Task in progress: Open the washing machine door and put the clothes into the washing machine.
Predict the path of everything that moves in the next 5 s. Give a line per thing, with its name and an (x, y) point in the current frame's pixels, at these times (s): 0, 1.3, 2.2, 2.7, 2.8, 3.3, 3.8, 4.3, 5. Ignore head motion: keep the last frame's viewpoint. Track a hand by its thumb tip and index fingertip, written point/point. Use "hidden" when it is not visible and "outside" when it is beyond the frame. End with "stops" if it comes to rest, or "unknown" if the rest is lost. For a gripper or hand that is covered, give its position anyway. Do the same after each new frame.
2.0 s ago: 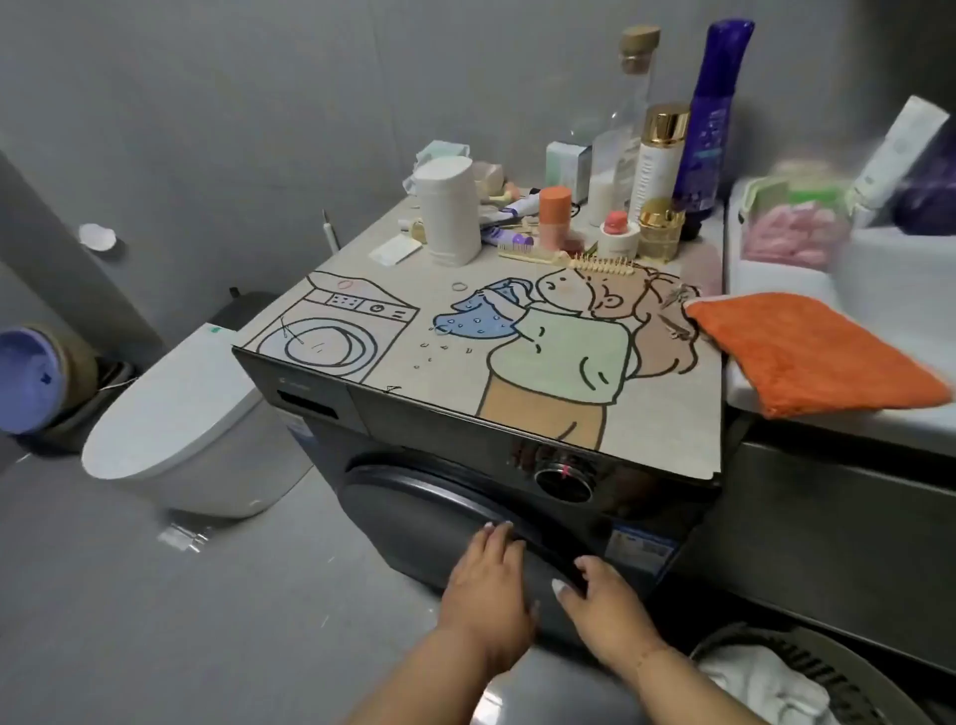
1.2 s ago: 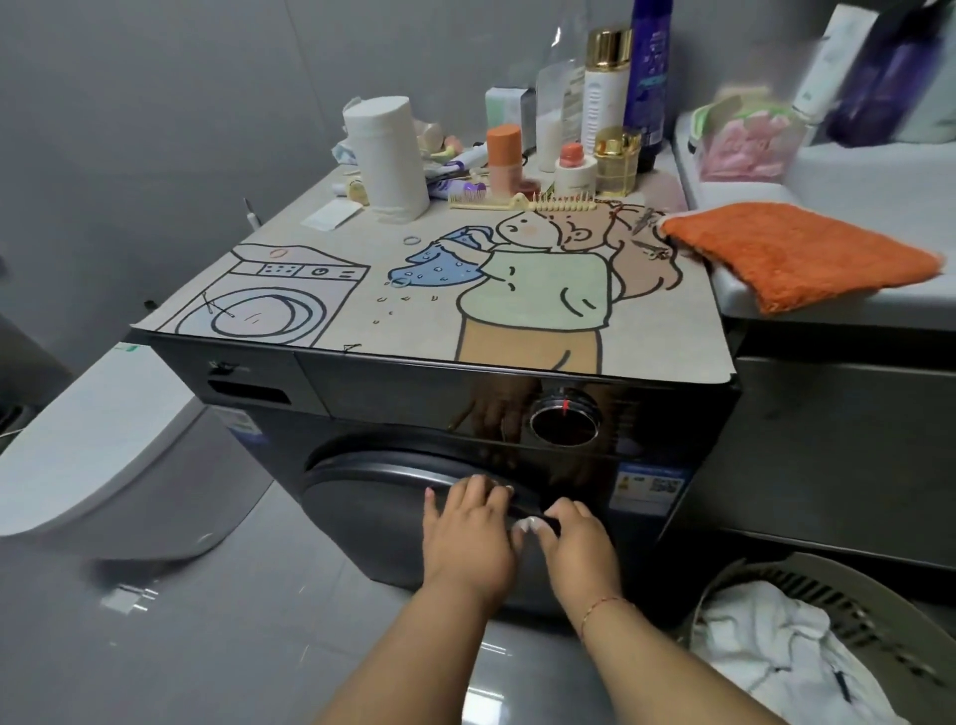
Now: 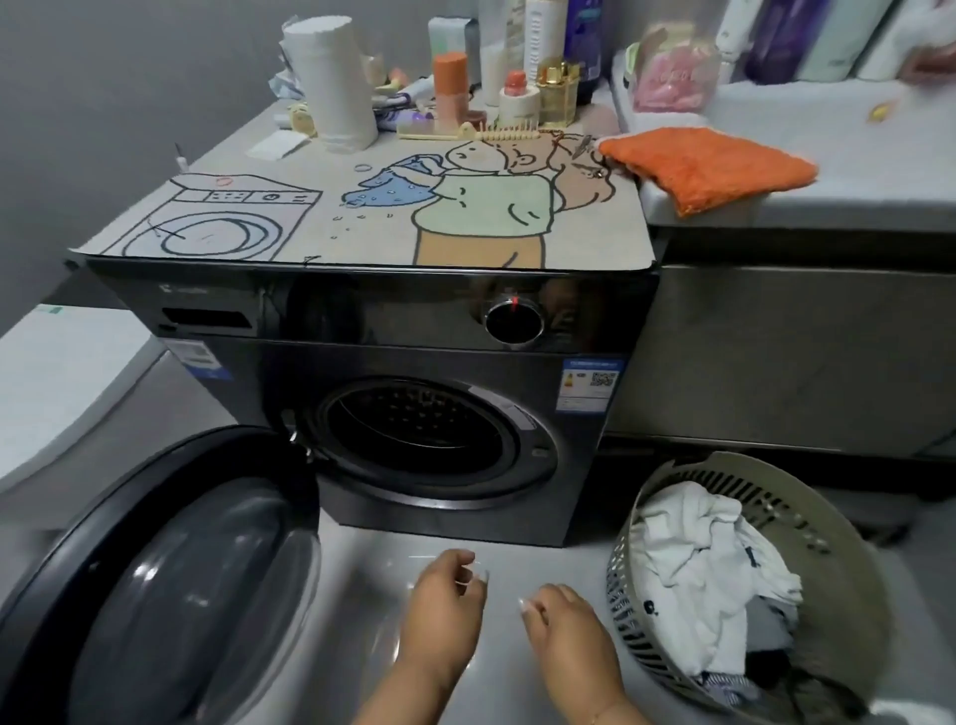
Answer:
olive slotted laundry basket: (747, 590) (748, 587) (479, 647) (471, 625) stops
plain cream-white garment: (687, 534) (687, 534) (466, 610) (455, 606) (453, 607) (449, 527) (417, 465) (421, 414) (439, 414)
left hand: (479, 567)/(473, 550) (621, 609)/(616, 603) (359, 682)/(356, 657) (440, 591)/(450, 584) (450, 596)/(466, 602) (464, 572)/(437, 505) (429, 495)/(407, 467) (406, 442)/(386, 422) (419, 511)/(420, 513)
right hand: (522, 589)/(534, 619) (678, 566)/(673, 597) (488, 619)/(500, 608) (452, 619)/(451, 561) (454, 605)/(459, 581) (438, 517)/(437, 514) (429, 477)/(415, 489) (469, 416)/(446, 409) (444, 466)/(427, 490)

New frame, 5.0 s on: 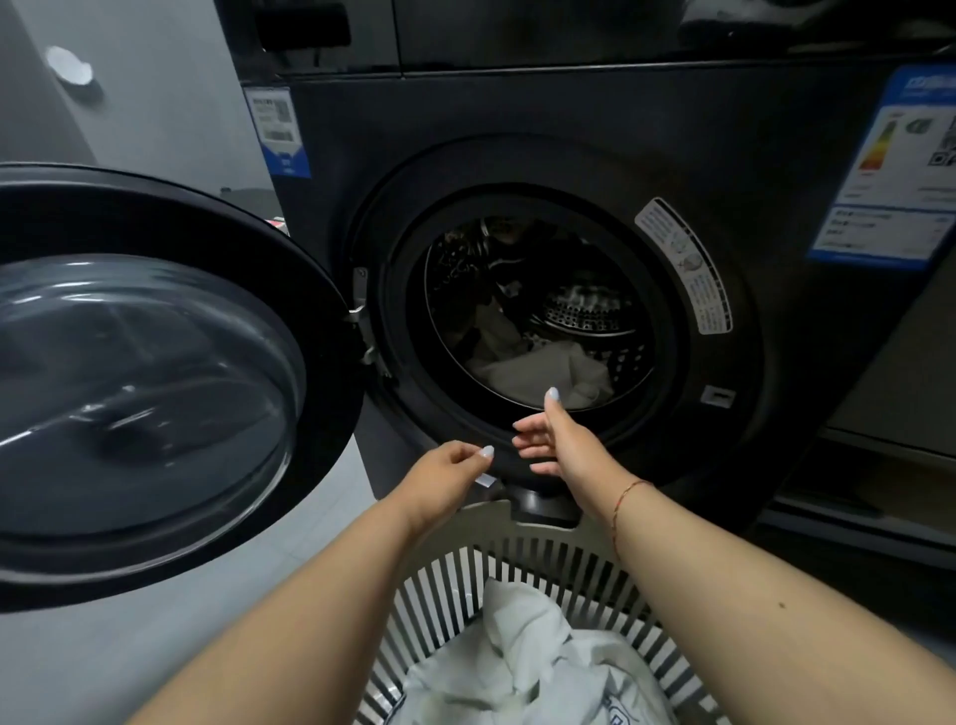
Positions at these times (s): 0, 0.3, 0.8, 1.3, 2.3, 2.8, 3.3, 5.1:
white garment with blue print: (530, 665) (530, 665) (530, 665) (498, 631) (481, 504) (473, 388) (541, 429) (527, 375)
left hand: (492, 449)/(491, 458) (479, 498)/(479, 491) (494, 463)/(496, 439) (493, 604)/(472, 576) (480, 440)/(478, 433) (467, 366)/(472, 370) (505, 372)/(538, 369) (505, 344)/(509, 320)
right hand: (545, 391)/(509, 428) (522, 508)/(507, 491) (494, 460)/(498, 450) (503, 592)/(518, 562) (584, 448)/(530, 494) (596, 324)/(487, 342) (597, 420)/(526, 422) (564, 336)/(547, 344)

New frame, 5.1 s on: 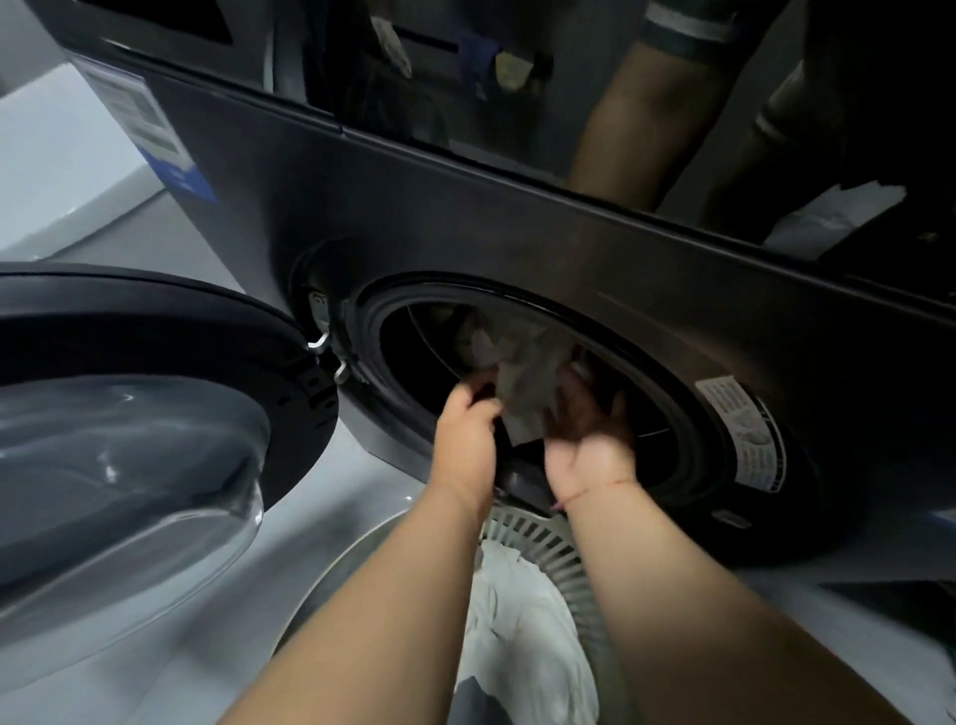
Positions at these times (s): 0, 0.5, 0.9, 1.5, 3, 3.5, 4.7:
white garment with blue print: (523, 366) (533, 332) (533, 332) (533, 332) (533, 332) (533, 332) hidden
plain white garment: (526, 635) (526, 635) (496, 630) (511, 620) (503, 498) (500, 482) (499, 412)
left hand: (499, 406)/(507, 373) (435, 593)/(448, 593) (440, 637)/(458, 653) (495, 604)/(491, 586) (462, 438)/(511, 473) (435, 379)/(495, 399) (506, 435)/(506, 442)
right hand: (570, 392)/(550, 382) (524, 577)/(503, 609) (506, 700)/(527, 681) (528, 539)/(514, 547) (531, 426)/(502, 439) (556, 430)/(506, 469) (571, 339)/(522, 342)

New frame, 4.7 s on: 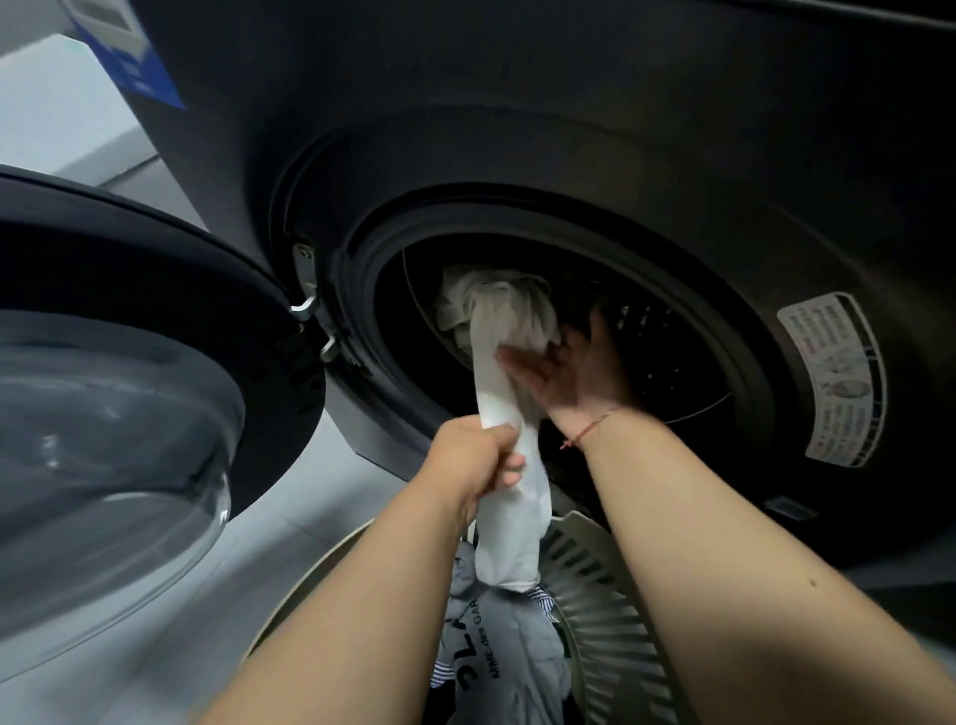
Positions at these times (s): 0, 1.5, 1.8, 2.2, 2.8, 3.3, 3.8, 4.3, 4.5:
plain white garment: (508, 396) (506, 316) (505, 339) (518, 336) stops
grey shirt with black lettering: (505, 658) (505, 658) (505, 658) (505, 658) (482, 724) (485, 663) (488, 625) (471, 528) (461, 537)
left hand: (517, 419)/(516, 427) (405, 357)/(477, 356) (398, 372)/(471, 370) (388, 460)/(473, 459) (391, 582)/(449, 593) (454, 608)/(463, 607) (504, 636)/(480, 527) (472, 426)/(427, 388) (453, 449)/(410, 377)
right hand: (591, 308)/(535, 315) (504, 276)/(531, 282) (502, 291)/(547, 300) (478, 406)/(496, 407) outside/(486, 718) (510, 537)/(483, 545) (514, 542)/(487, 533) (474, 632)/(482, 577) (530, 532)/(512, 497)

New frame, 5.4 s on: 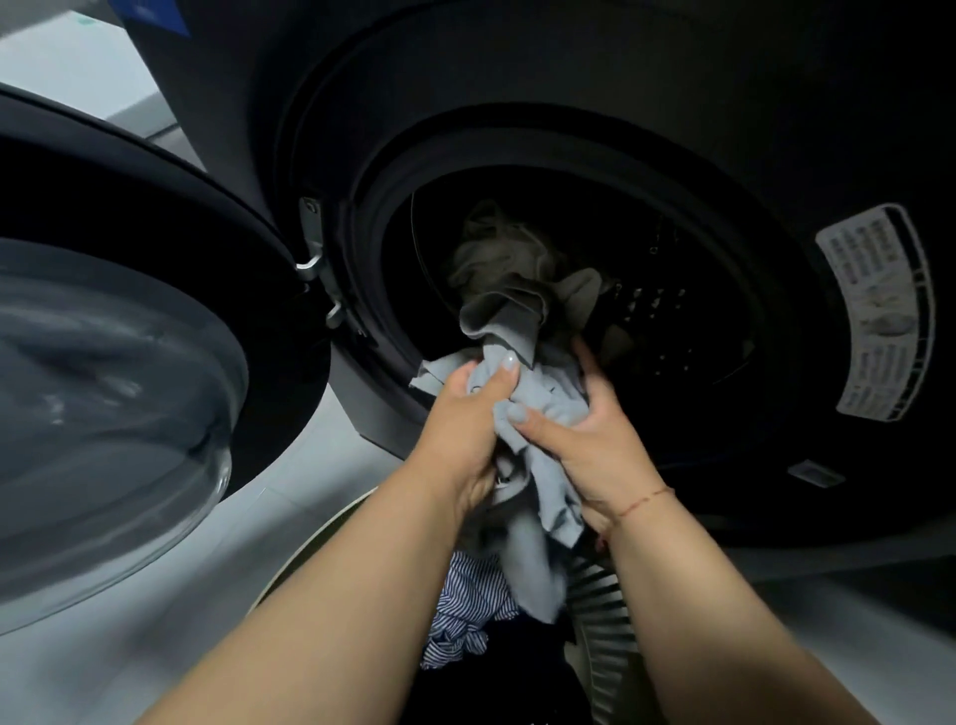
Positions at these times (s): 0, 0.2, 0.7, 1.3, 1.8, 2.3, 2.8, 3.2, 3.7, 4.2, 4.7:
grey shirt with black lettering: (523, 419) (518, 404) (527, 362) (536, 350) (538, 347) (541, 363) stops
black garment with white logo: (493, 680) (493, 680) (493, 680) (493, 680) (493, 680) (493, 680) outside (449, 721) (475, 643) (511, 529) (514, 439)
left hand: (512, 357)/(520, 370) (492, 278)/(524, 318) (561, 393)/(500, 349) (512, 301)/(536, 297) (456, 345)/(494, 351) (432, 533)/(462, 555) (404, 620)/(432, 634) (473, 613)/(470, 590) (464, 432)/(490, 444) (506, 428)/(489, 397) (470, 285)/(502, 314)
right hand: (496, 418)/(547, 340) (518, 342)/(553, 316) (556, 270)/(543, 280) (557, 295)/(542, 311) (564, 292)/(585, 284) (489, 543)/(479, 573) (440, 687)/outside (524, 484)/(454, 527) (485, 572)/(499, 535) (607, 345)/(551, 364) (521, 374)/(574, 309)

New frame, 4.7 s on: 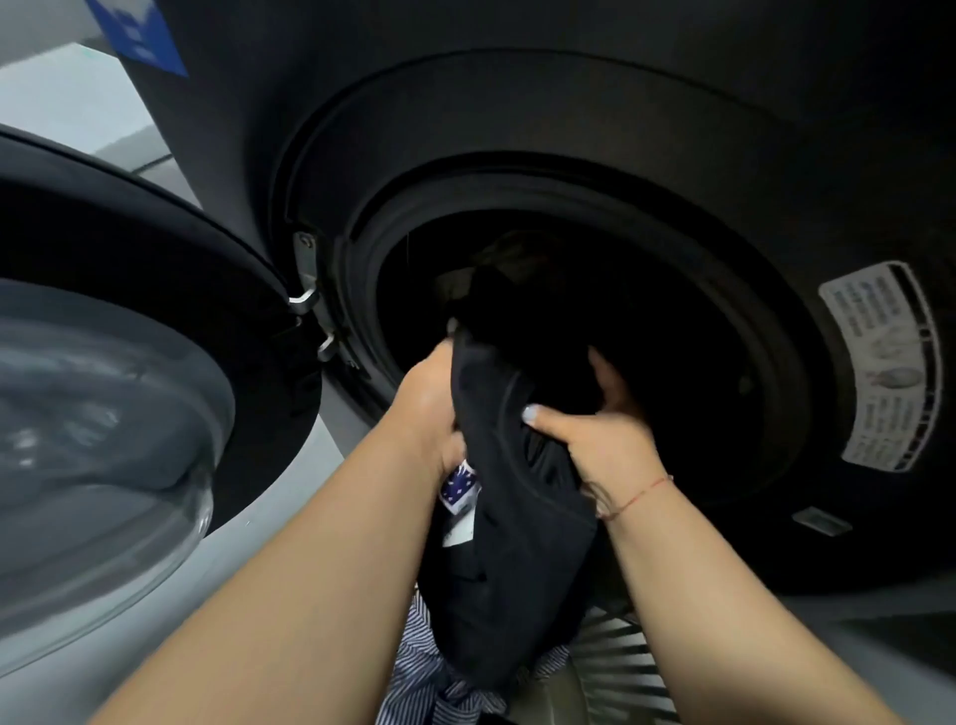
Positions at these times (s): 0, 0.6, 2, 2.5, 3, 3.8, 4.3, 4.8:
black garment with white logo: (511, 486) (513, 463) (513, 342) (562, 285) (574, 309) stops
blue and white striped garment: (433, 680) (433, 680) (433, 680) (433, 680) (433, 680) outside outside outside
left hand: (466, 322)/(498, 351) (496, 381)/(461, 327) (453, 367)/(468, 347) (413, 347)/(480, 353) (425, 451)/(487, 459) (417, 679)/(445, 714) outside/(450, 640) (438, 609)/(413, 550)
right hand: (517, 411)/(570, 345) (496, 390)/(570, 325) (582, 316)/(530, 301) (585, 272)/(578, 286) (547, 430)/(498, 422) (472, 672)/(452, 695) (517, 599)/(447, 655) (500, 623)/(474, 642)

